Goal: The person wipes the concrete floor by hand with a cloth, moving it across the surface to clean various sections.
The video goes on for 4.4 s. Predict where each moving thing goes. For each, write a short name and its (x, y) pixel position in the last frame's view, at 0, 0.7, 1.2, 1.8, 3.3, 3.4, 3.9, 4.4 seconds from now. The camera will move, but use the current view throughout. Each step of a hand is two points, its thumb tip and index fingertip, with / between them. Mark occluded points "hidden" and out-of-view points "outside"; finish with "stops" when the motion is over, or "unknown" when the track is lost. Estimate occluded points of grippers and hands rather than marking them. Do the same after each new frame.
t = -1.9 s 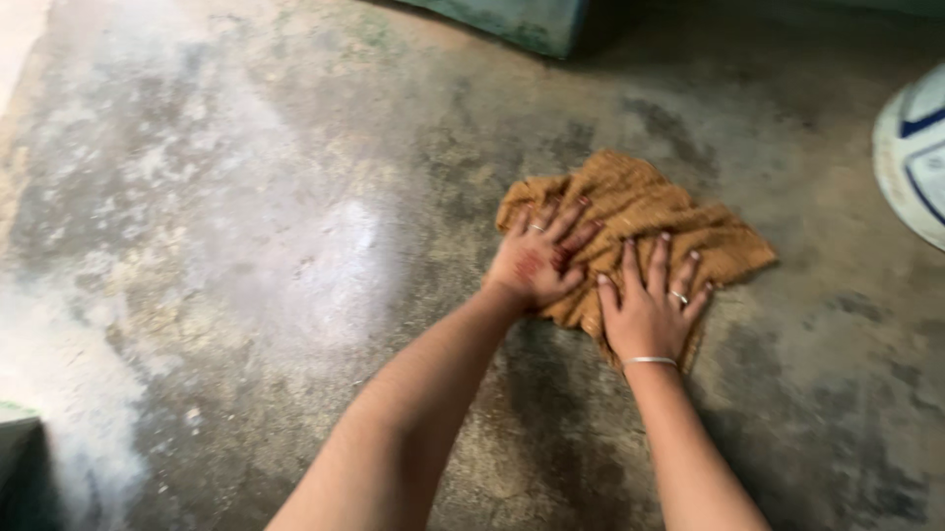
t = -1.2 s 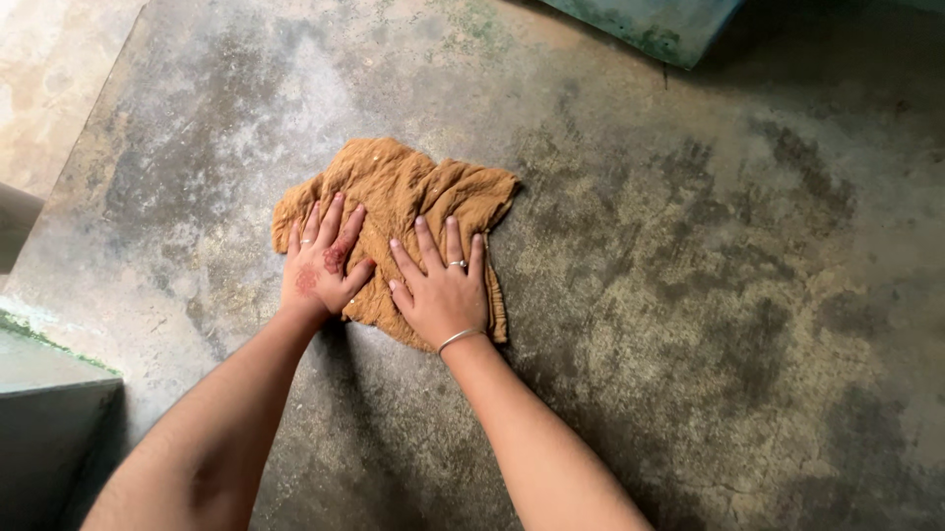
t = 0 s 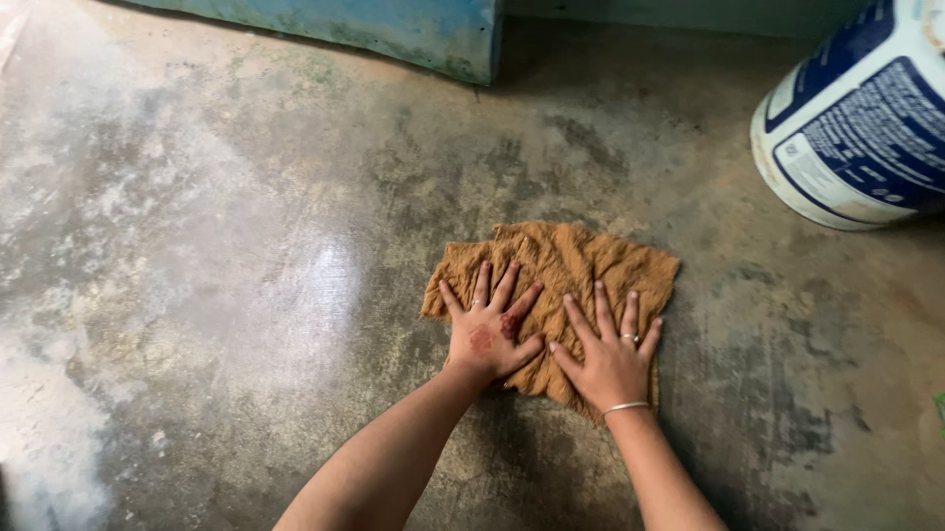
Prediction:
orange-brown cloth: (554, 307) (552, 152) (558, 100) (564, 168) (656, 178) (659, 153) (668, 105) (670, 121)
left hand: (541, 338)/(538, 281) (544, 174)/(538, 135) (549, 122)/(536, 89) (549, 199)/(547, 154) (652, 206)/(650, 164) (658, 178)/(655, 137) (669, 122)/(661, 88) (659, 149)/(660, 110)
right hand: (550, 343)/(567, 294) (560, 173)/(566, 136) (565, 119)/(567, 84) (564, 198)/(574, 159) (663, 208)/(681, 167) (669, 180)/(686, 139) (681, 126)/(696, 86) (682, 145)/(695, 109)

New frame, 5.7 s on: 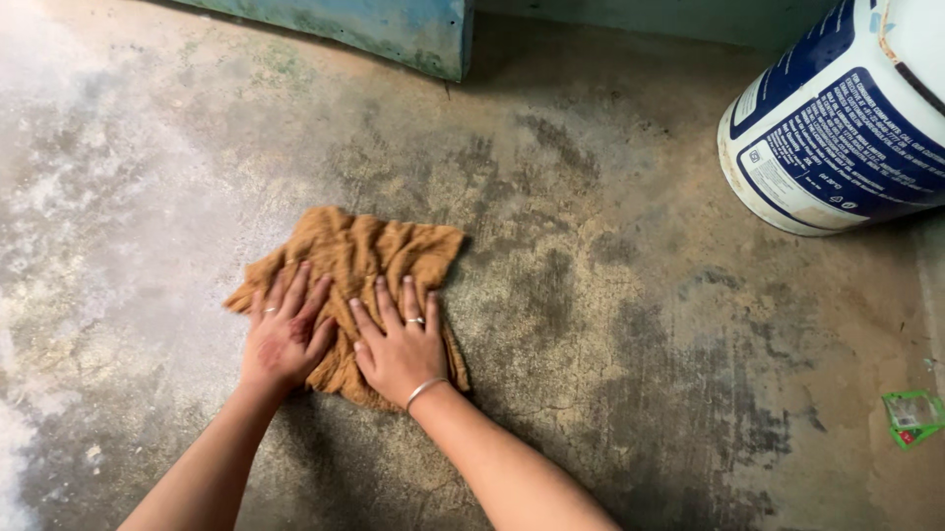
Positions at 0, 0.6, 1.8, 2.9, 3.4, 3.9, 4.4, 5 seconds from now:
orange-brown cloth: (354, 299) (468, 226) (666, 356) (393, 253) (606, 278) (543, 310) (320, 329) (269, 226)
left hand: (336, 319)/(330, 273) (465, 252)/(448, 207) (627, 371)/(656, 330) (397, 284)/(373, 238) (606, 309)/(596, 259) (495, 336)/(520, 291) (294, 348)/(277, 296) (249, 251)/(225, 202)
right hand: (356, 340)/(355, 294) (490, 258)/(492, 213) (635, 379)/(677, 351) (418, 282)/(417, 238) (617, 308)/(635, 267) (507, 354)/(535, 311) (314, 383)/(309, 331) (267, 265)/(251, 222)

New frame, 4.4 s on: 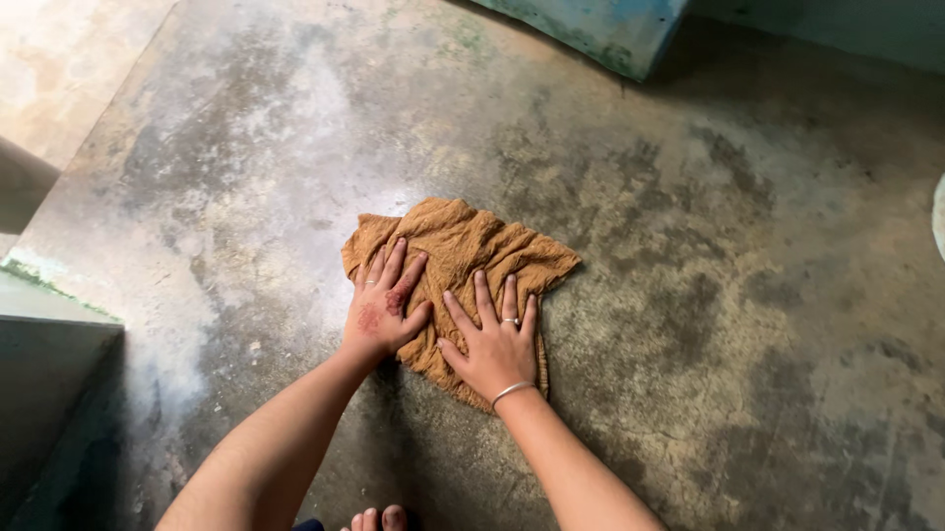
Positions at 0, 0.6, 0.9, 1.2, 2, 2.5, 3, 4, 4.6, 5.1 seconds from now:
orange-brown cloth: (455, 292) (428, 186) (417, 147) (411, 140) (368, 134) (282, 248) (290, 260) (206, 207) (400, 189) (358, 221)
left hand: (428, 304)/(424, 252) (405, 206)/(396, 156) (396, 170)/(388, 122) (392, 160)/(384, 109) (351, 167)/(329, 125) (284, 282)/(240, 251) (291, 293)/(250, 263) (212, 239)/(164, 213) (396, 216)/(363, 175) (341, 261)/(313, 216)
right hand: (441, 340)/(446, 291) (420, 222)/(416, 180) (408, 186)/(406, 144) (405, 176)/(404, 132) (364, 169)/(356, 132) (295, 280)/(271, 248) (301, 293)/(271, 261) (217, 230)/(189, 204) (422, 217)/(418, 175) (349, 264)/(346, 216)

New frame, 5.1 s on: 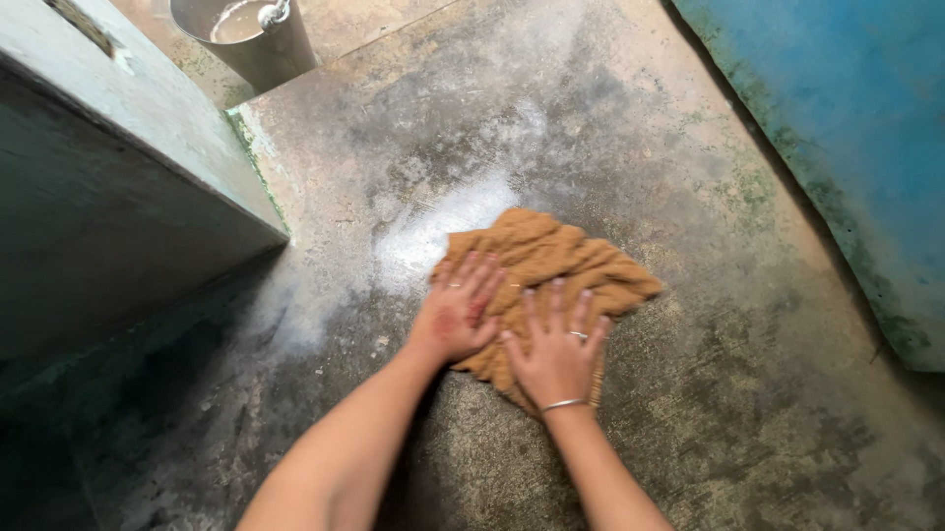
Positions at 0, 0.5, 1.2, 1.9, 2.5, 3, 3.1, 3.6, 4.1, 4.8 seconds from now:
orange-brown cloth: (539, 299) (402, 280) (482, 144) (694, 269) (499, 305) (449, 225) (466, 210) (631, 200) (662, 312) (526, 302)
left hand: (497, 320)/(503, 265) (383, 307)/(346, 267) (471, 177)/(436, 136) (669, 286)/(678, 241) (464, 314)/(483, 266) (438, 247)/(415, 202) (454, 231)/(428, 188) (625, 224)/(612, 176) (624, 328)/(643, 280) (501, 316)/(501, 264)
right hand: (506, 332)/(531, 286) (405, 319)/(393, 277) (492, 170)/(492, 130) (694, 292)/(728, 268) (466, 341)/(490, 302) (463, 251)/(457, 216) (482, 231)/(478, 197) (652, 221)/(656, 187) (641, 336)/(670, 305) (524, 352)/(531, 298)

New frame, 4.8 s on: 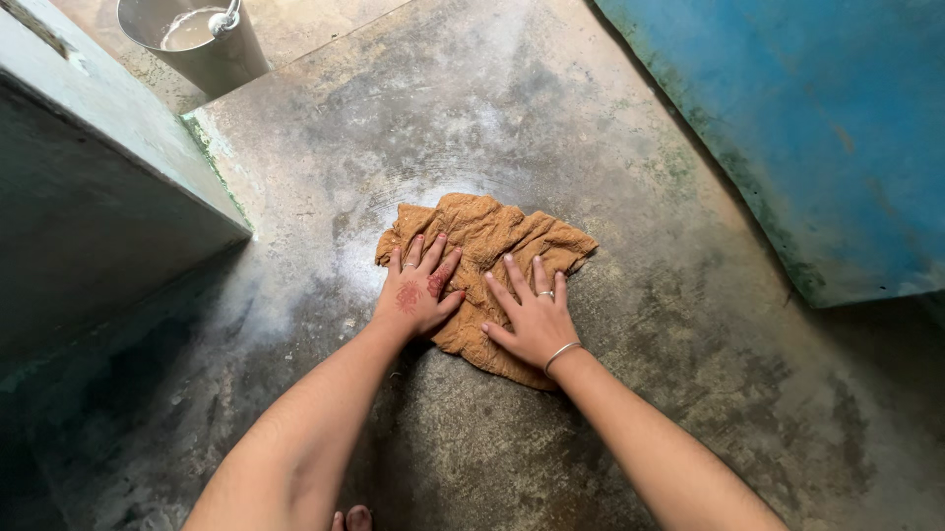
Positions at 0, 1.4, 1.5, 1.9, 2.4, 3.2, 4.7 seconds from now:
orange-brown cloth: (483, 280) (442, 135) (445, 140) (464, 204) (509, 288) (526, 159) (657, 317)
left hand: (461, 295)/(457, 247) (436, 158)/(410, 118) (437, 163)/(411, 123) (457, 230)/(436, 184) (507, 314)/(496, 258) (525, 185)/(512, 136) (635, 326)/(675, 279)
right hand: (483, 325)/(487, 276) (442, 161)/(436, 129) (443, 165)/(439, 131) (465, 235)/(464, 197) (516, 326)/(518, 281) (532, 189)/(529, 152) (624, 342)/(666, 331)

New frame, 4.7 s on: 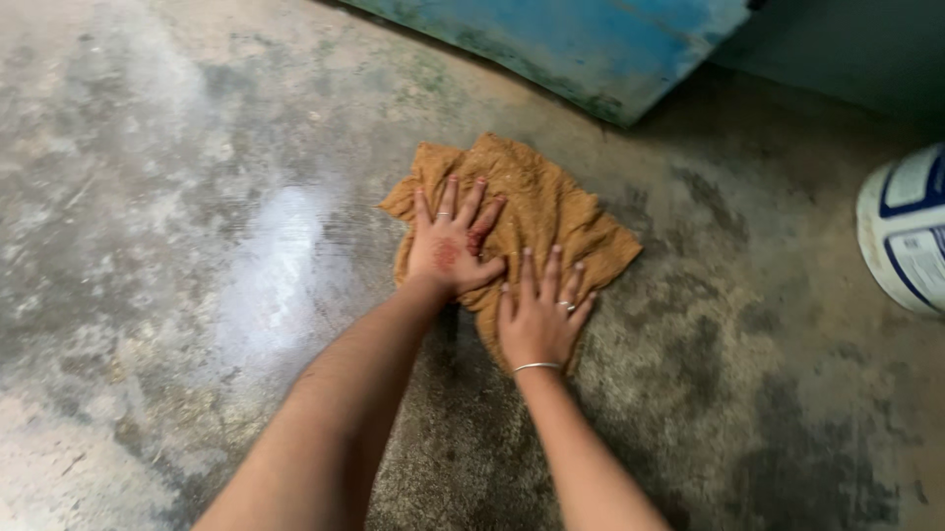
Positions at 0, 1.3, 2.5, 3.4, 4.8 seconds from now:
orange-brown cloth: (512, 240) outside (604, 376) (702, 282) (756, 446)
left hand: (501, 263)/(500, 193) outside (575, 382)/(583, 321) (689, 303)/(673, 249) (718, 444)/(757, 410)
right hand: (504, 285)/(529, 246) outside (596, 428)/(619, 375) (728, 331)/(733, 288) (718, 455)/(762, 448)

